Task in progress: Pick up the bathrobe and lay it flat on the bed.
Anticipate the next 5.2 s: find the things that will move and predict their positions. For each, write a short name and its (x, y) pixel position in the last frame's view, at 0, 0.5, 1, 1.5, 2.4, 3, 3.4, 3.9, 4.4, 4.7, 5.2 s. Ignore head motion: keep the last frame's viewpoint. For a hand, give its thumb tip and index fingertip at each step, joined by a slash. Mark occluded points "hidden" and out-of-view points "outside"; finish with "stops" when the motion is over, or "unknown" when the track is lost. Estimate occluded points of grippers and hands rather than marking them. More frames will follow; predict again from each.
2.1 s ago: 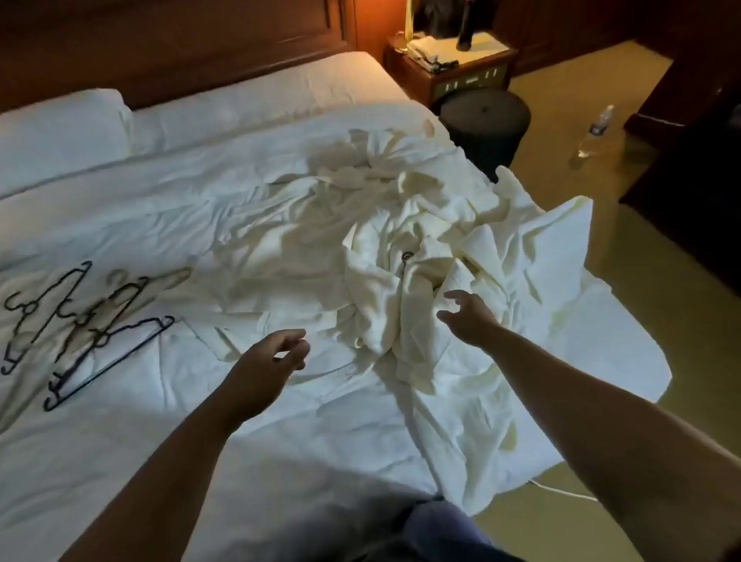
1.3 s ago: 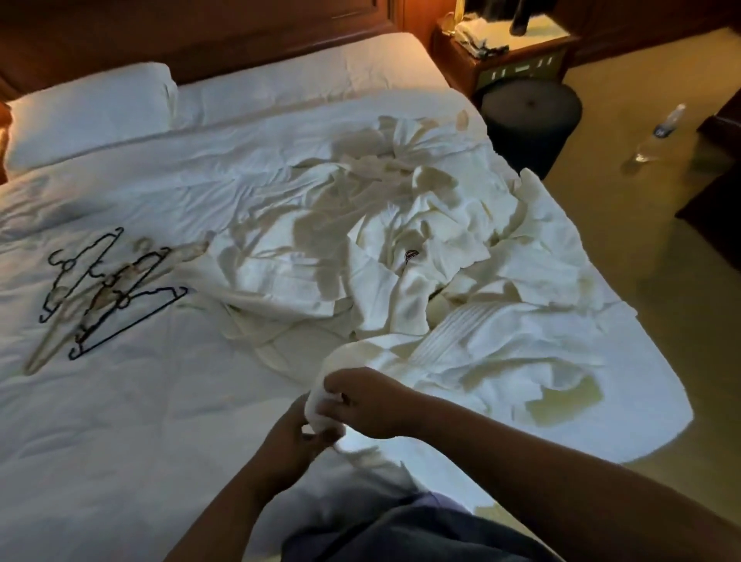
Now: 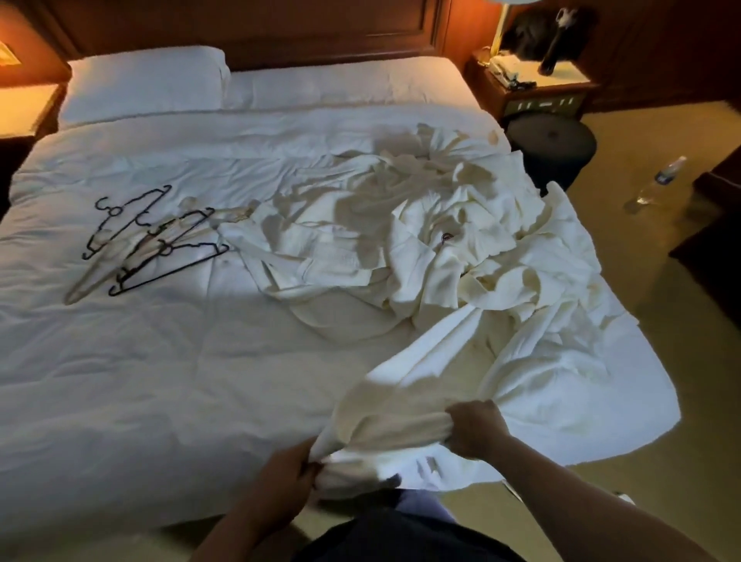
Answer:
white bathrobe with belt: (492, 365) (344, 397) hidden hidden hidden hidden hidden hidden hidden hidden hidden
left hand: (320, 463)/(340, 450) (88, 493)/(101, 491) unknown
right hand: (444, 434)/(450, 422) (232, 421)/(245, 415) unknown

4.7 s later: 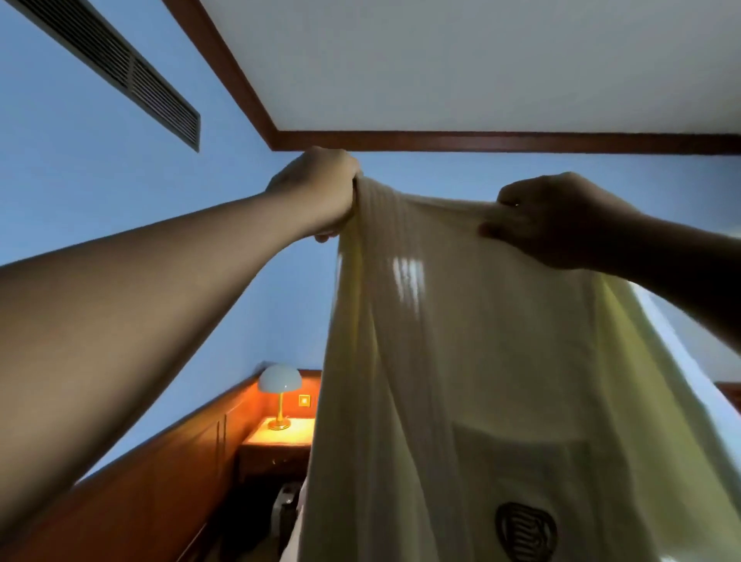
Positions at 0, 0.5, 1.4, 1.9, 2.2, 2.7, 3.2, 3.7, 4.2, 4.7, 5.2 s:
white bathrobe with belt: (486, 394) (532, 412) (546, 503) outside outside outside outside outside outside outside outside
left hand: (332, 195)/(344, 215) (465, 174)/(464, 191) (501, 250)/(524, 264) outside/(496, 521) outside outside outside outside outside outside outside
right hand: (478, 220)/(506, 228) (565, 186)/(570, 232) (542, 405)/(523, 382) (561, 533)/(538, 501) outside outside outside outside outside outside outside

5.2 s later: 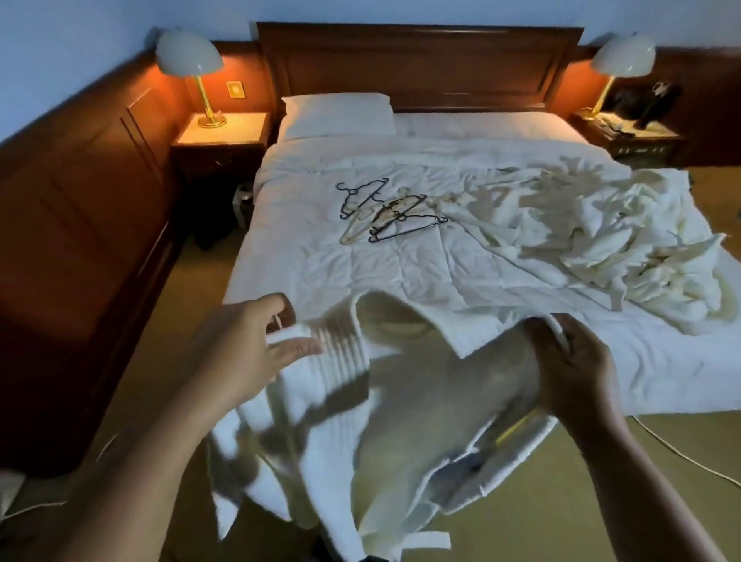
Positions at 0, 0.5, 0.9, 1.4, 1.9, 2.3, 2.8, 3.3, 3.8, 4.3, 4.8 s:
white bathrobe with belt: (388, 423) (370, 357) (417, 366) (445, 377) (439, 345) (395, 216) (371, 296) (371, 296) (376, 286) stops
left hand: (329, 339)/(281, 337) (288, 273)/(249, 291) (369, 265)/(339, 272) (397, 266)/(365, 263) (390, 203)/(369, 204) (332, 21)/(315, 28) (342, 271)/(335, 263) (353, 285)/(351, 287) (377, 302)/(371, 309) (402, 325)/(383, 334) (356, 320)/(355, 329)
right hand: (531, 322)/(528, 338) (462, 274)/(476, 301) (552, 261)/(561, 270) (633, 268)/(630, 263) (596, 237)/(583, 231) (469, 25)/(479, 36) (422, 277)/(428, 267) (437, 302)/(441, 298) (447, 284)/(447, 286) (509, 305)/(509, 308) (444, 336)/(433, 327)

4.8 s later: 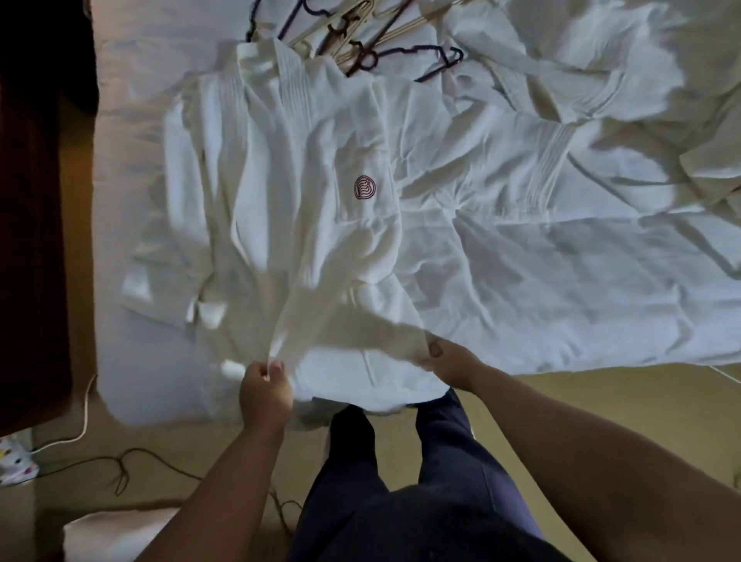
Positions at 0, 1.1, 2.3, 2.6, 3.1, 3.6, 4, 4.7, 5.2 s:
white bathrobe with belt: (313, 238) (290, 242) (298, 254) (306, 259) (299, 256) (306, 260) (335, 288) (327, 266) (327, 266)
left hand: (274, 362)/(277, 373) (327, 349)/(320, 372) (312, 368)/(300, 373) (396, 399)/(398, 395) (263, 407)/(254, 393) (302, 363)/(303, 371) (300, 418)/(308, 427) (176, 465)/(185, 463) (137, 379)/(145, 377)
right hand: (425, 363)/(411, 333) (311, 429)/(310, 408) (588, 292)/(617, 273) (606, 217)/(640, 143) (402, 355)/(416, 353) (417, 361)/(428, 371) (479, 400)/(490, 404) (355, 400)/(360, 386) (242, 376)/(250, 371)

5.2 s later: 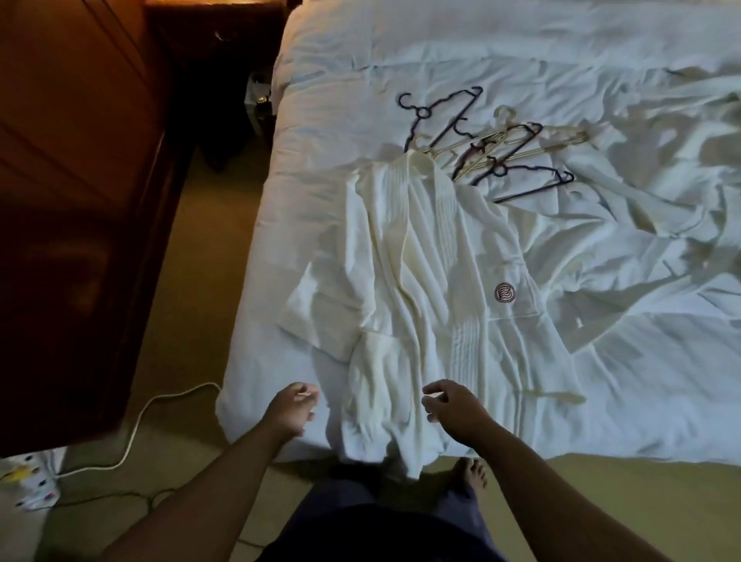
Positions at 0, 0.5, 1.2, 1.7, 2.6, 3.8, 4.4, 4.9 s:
left hand: (316, 390)/(318, 391) (330, 323)/(336, 319) (244, 387)/(227, 377) (305, 400)/(304, 388) (325, 394)/(325, 385) (375, 416)/(375, 432) (369, 394)/(361, 383) (331, 379)/(329, 398)
right hand: (426, 400)/(427, 396) (428, 420)/(427, 416) (417, 400)/(423, 386) (410, 422)/(410, 415) (525, 403)/(517, 419) (569, 472)/(576, 487) (536, 526)/(533, 484) (452, 478)/(451, 457)

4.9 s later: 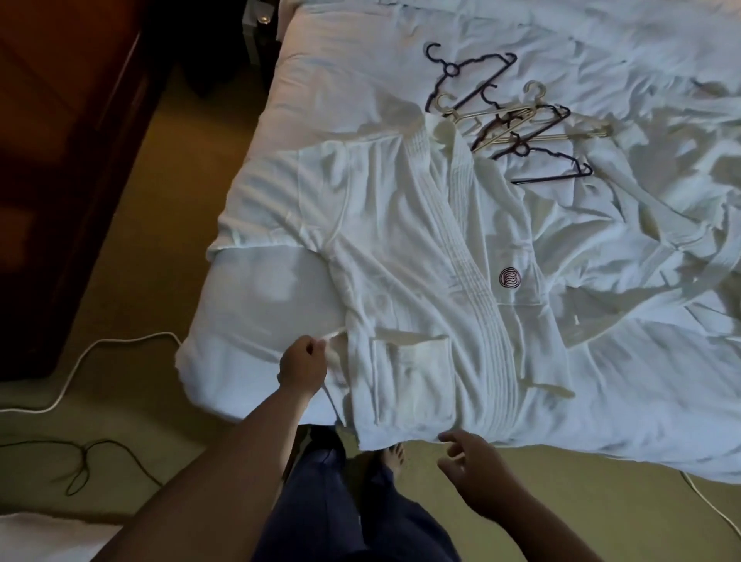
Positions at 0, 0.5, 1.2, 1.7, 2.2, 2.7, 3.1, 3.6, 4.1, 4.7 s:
white bathrobe with belt: (434, 290) (424, 287) (477, 374) outside (508, 360) (444, 295) (438, 295) (455, 297) (575, 312) outside
left hand: (319, 341)/(315, 361) (224, 366)/(196, 369) (231, 410)/(241, 351) outside (359, 441)/(362, 438) (370, 402)/(349, 388) (348, 419)/(343, 415) (375, 361)/(374, 305) (491, 306)/(513, 266) outside
right hand: (438, 459)/(438, 437) (347, 409)/(349, 393) (386, 435)/(393, 388) unknown

